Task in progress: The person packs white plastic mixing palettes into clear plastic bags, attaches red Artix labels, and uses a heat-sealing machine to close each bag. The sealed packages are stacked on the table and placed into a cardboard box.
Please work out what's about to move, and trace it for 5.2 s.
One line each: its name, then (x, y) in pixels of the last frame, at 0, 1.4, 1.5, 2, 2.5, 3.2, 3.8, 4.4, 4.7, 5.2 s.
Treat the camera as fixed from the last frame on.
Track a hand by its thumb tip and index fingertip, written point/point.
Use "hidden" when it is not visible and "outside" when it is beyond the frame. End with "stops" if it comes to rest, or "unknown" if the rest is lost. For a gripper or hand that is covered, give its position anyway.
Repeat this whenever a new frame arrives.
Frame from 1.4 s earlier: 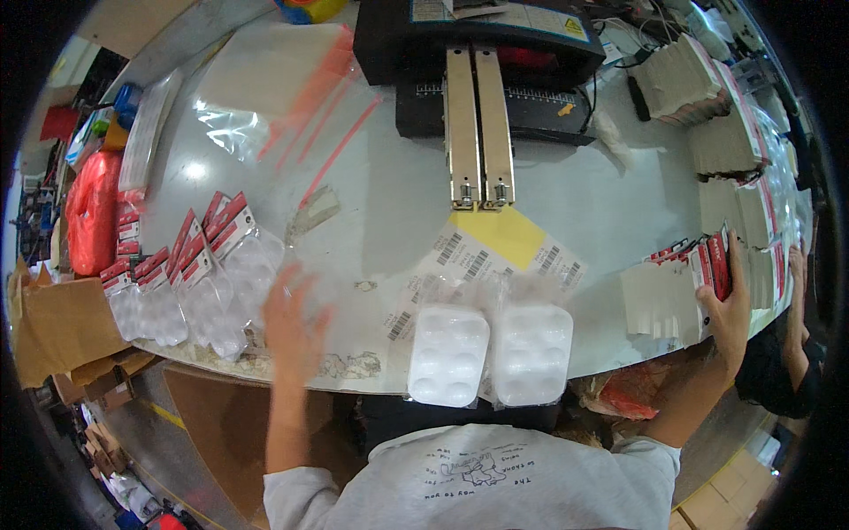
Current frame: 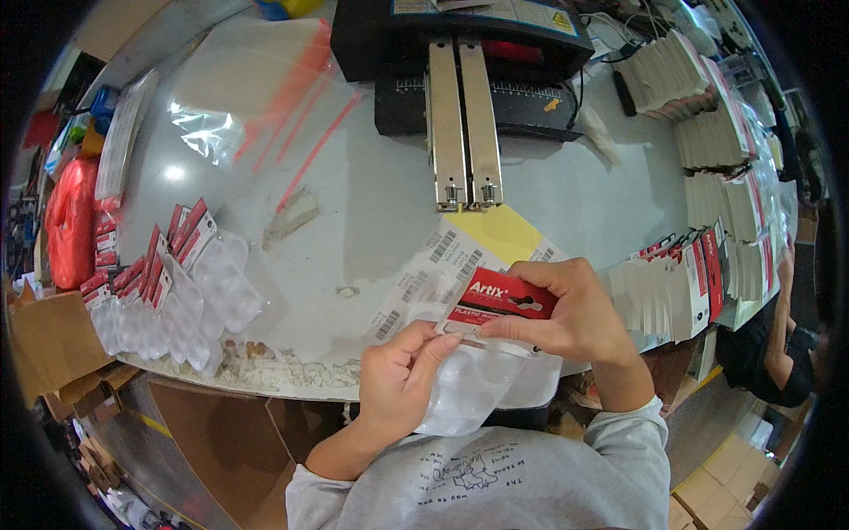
bagged white palette: (464, 387) (457, 285) (458, 292) (376, 303) (281, 303) stops
red Artix header card: (501, 305) (432, 189) (435, 196) (358, 208) (273, 230) stops
bagged white palette: hidden (446, 364) (446, 364) (446, 364) (444, 361) (468, 389) (456, 337) (451, 298) (455, 286) (350, 293)
red Artix header card: hidden hidden hidden hidden (720, 276) (503, 321) (445, 242) (432, 209) (429, 196) (322, 222)
bagged white palette: hidden hidden hidden hidden hidden hidden hidden (434, 372) (434, 372) (438, 351)
left hand: (449, 336)/(451, 340) (402, 216)/(411, 244) (405, 219)/(412, 247) (333, 234)/(336, 244) (410, 311)/(407, 318) (453, 340)/(449, 345) (399, 267)/(403, 289) (402, 227)/(408, 253) (403, 214)/(410, 241) (481, 315)/(462, 300)
right hand: (488, 333)/(502, 302) (502, 215)/(499, 231) (504, 220)/(499, 235) (624, 245)/(652, 207) (692, 276)/(717, 248) (493, 338)/(505, 303) (502, 270)/(499, 284) (502, 232)/(497, 245) (504, 217)/(498, 227) (689, 266)/(717, 231)

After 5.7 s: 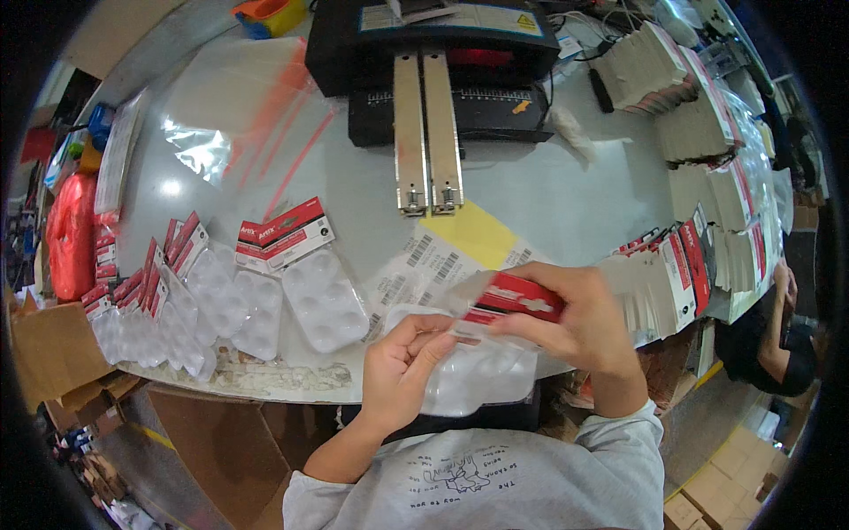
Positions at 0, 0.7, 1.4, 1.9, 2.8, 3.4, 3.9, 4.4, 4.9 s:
bagged white palette: (462, 376) (430, 366) (422, 364) (426, 289) (284, 311) stops
red Artix header card: (511, 305) (443, 285) (427, 282) (398, 199) (254, 246) stops
bagged white palette: hidden hidden hidden (415, 354) (415, 354) (462, 395) (447, 391) (433, 357) (428, 287)
red Artix header card: hidden hidden hidden hidden (688, 249) (510, 331) (474, 316) (429, 267) (398, 195)
left hand: (444, 336)/(448, 329) (400, 312)/(406, 316) (377, 314)/(390, 317) (373, 221)/(382, 247) (345, 290)/(324, 280) (441, 356)/(442, 343) (423, 342)/(426, 345) (383, 292)/(394, 306) (374, 230)/(386, 243)
right hand: (508, 333)/(518, 284) (484, 301)/(493, 283) (485, 320)/(481, 326) (471, 222)/(464, 234) (671, 255)/(712, 217) (510, 338)/(521, 299) (475, 321)/(488, 298) (485, 294)/(479, 305) (475, 222)/(470, 225)

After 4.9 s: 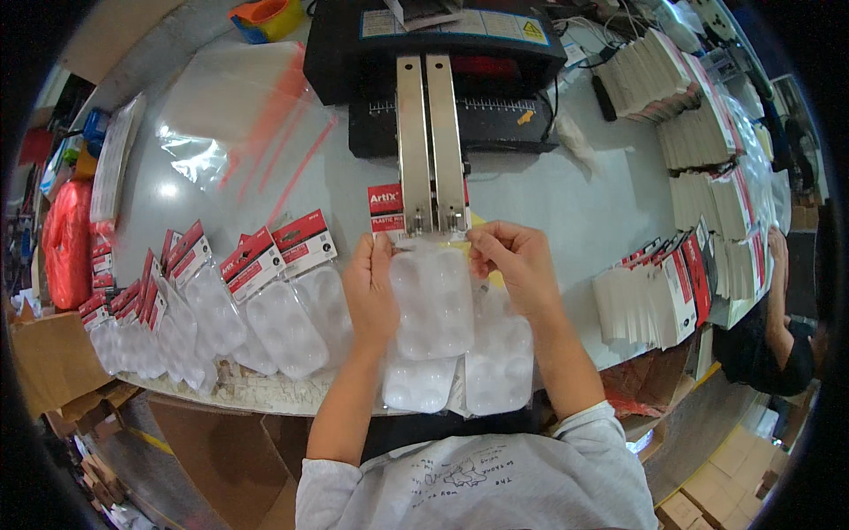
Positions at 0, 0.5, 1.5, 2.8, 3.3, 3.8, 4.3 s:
bagged white palette: (431, 302) (268, 307) (268, 307) hidden hidden hidden hidden
red Artix header card: (402, 212) (219, 259) (219, 259) (219, 259) (219, 259) (219, 259) hidden
bagged white palette: (418, 383) (426, 365) (435, 398) (274, 325) stops
red Artix header card: hidden (695, 267) (453, 320) (251, 252) stops
bagged white palette: hidden hidden hidden (424, 362) (440, 397) (455, 401) (428, 384)
red Artix header card: hidden hidden hidden (690, 259) (619, 330) (480, 332) (433, 301)
left hand: (376, 245)/(388, 256) (399, 329)/(388, 320) (405, 349)/(408, 354) (362, 306)/(343, 294) (420, 348)/(429, 344) (430, 352)/(430, 353) (384, 328)/(392, 328)
right hand: (479, 236)/(473, 239) (675, 271)/(701, 235) (478, 347)/(494, 319) (675, 273)/(711, 232) (592, 343)/(605, 285) (475, 351)/(487, 319) (494, 333)/(490, 337)

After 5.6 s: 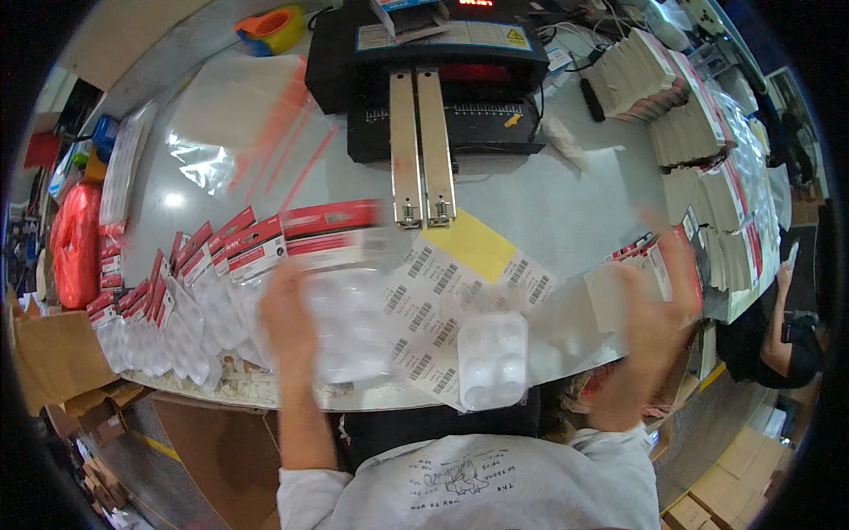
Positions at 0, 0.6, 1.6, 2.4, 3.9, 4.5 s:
bagged white palette: (350, 322) (245, 321) stops
red Artix header card: (332, 233) (232, 262) (232, 262) (232, 262) hidden hidden
bagged white palette: (494, 358) (466, 366) (427, 369) (419, 289) (353, 268) (353, 268)
red Artix header card: hidden (686, 283) (431, 299) (396, 213) (345, 199) (345, 199)
bagged white palette: hidden hidden (498, 375) (498, 375) (441, 389) (428, 374)
red Artix header card: hidden hidden hidden hidden (462, 315) (426, 291)
left hand: (296, 261)/(292, 256) (429, 328)/(418, 333) (381, 324)/(392, 327) (377, 236)/(389, 254) (431, 341)/(423, 347) (382, 312)/(393, 328)
right hand: (594, 250)/(634, 202) (649, 277)/(673, 246) (488, 331)/(485, 334) (468, 232)/(463, 244) (456, 335)/(466, 309) (486, 321)/(482, 321)

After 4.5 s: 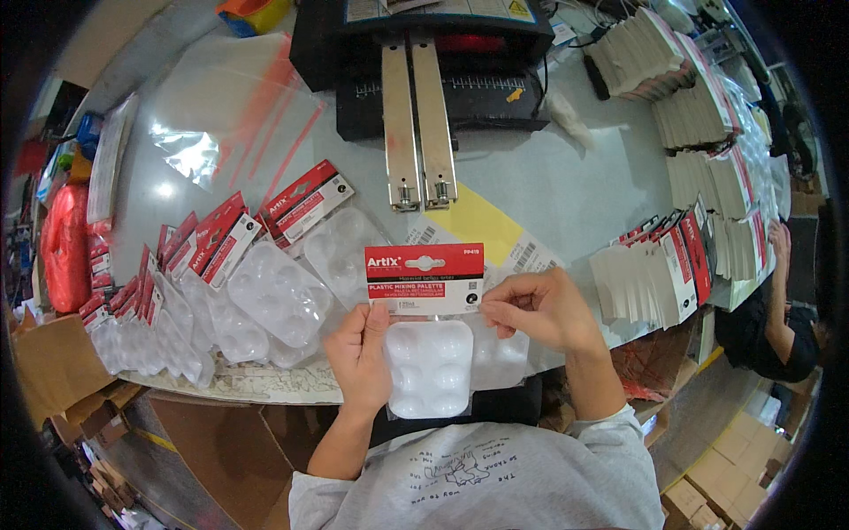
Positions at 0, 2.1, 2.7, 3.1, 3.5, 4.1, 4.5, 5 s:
bagged white palette: (428, 368) (326, 282) stops
red Artix header card: (424, 278) (297, 212) stops
bagged white palette: (501, 355) (453, 367) (431, 359) (429, 311) (422, 284) (262, 310) stops
red Artix header card: hidden (479, 289) (429, 276) (413, 221) (394, 195) (225, 237) stops
bagged white palette: hidden hidden hidden hidden (456, 342) (461, 332) (457, 384) (450, 381)
red Artix header card: hidden hidden hidden hidden hidden (697, 243) (495, 305) (479, 309)
left hand: (378, 302)/(390, 317) (428, 317)/(430, 315) (381, 301)/(392, 308) (371, 240)/(379, 259) (364, 221)/(376, 238) (442, 279)/(430, 270) (436, 329)/(436, 326) (428, 329)/(429, 331)
right hand: (489, 309)/(484, 308) (464, 301)/(475, 275) (487, 300)/(486, 304) (471, 233)/(467, 248) (468, 209)/(459, 217) (685, 248)/(704, 223) (501, 326)/(509, 282) (478, 315)/(482, 285)

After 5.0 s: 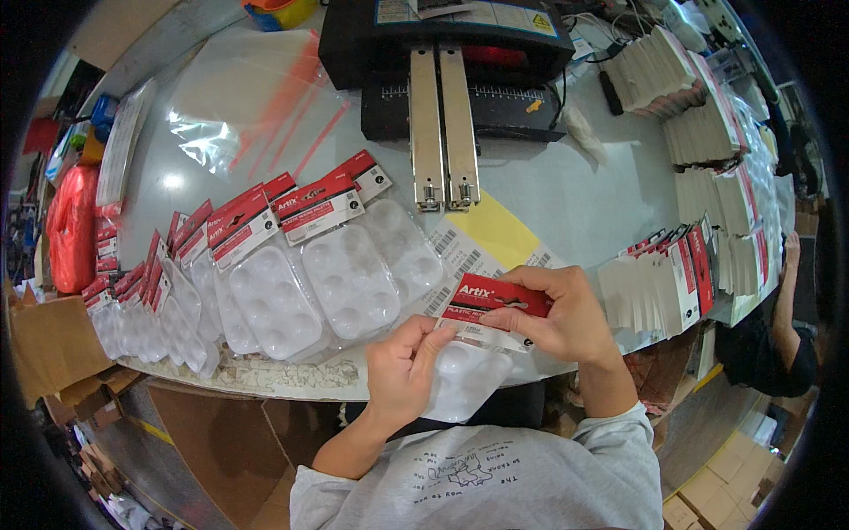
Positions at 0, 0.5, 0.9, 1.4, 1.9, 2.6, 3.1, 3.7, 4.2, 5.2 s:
bagged white palette: (462, 380) (441, 365) (439, 326) (438, 299) (431, 327) (245, 317) (151, 292) hidden hidden hidden
red Artix header card: (494, 310) (444, 281) (432, 242) (423, 210) (418, 229) (225, 250) (148, 243) hidden hidden hidden
pile of packaged palettes: (159, 302) (159, 302) (159, 302) (159, 302) (159, 302) (136, 334) (115, 314) (119, 299) (126, 256) hidden
barcode sticker sheet: (478, 252) (478, 252) (478, 252) (478, 252) (478, 252) (478, 252) (478, 252) (337, 316) (500, 247) (486, 176)
left hand: (442, 328)/(442, 331) (395, 299)/(402, 308) (388, 256)/(396, 276) (390, 228)/(396, 247) (372, 251)/(376, 263) (210, 326)/(169, 309) (142, 315)/(124, 293) (173, 311)/(154, 285) (165, 316)/(147, 284) (250, 271)/(240, 239)
right hand: (493, 316)/(497, 288) (499, 314)/(496, 315) (487, 262)/(484, 270) (487, 232)/(480, 241) (475, 242)/(471, 254) (272, 335)/(279, 261) (170, 332)/(166, 277) (348, 395)/(323, 351) (471, 312)/(463, 273) (433, 246)/(453, 213)

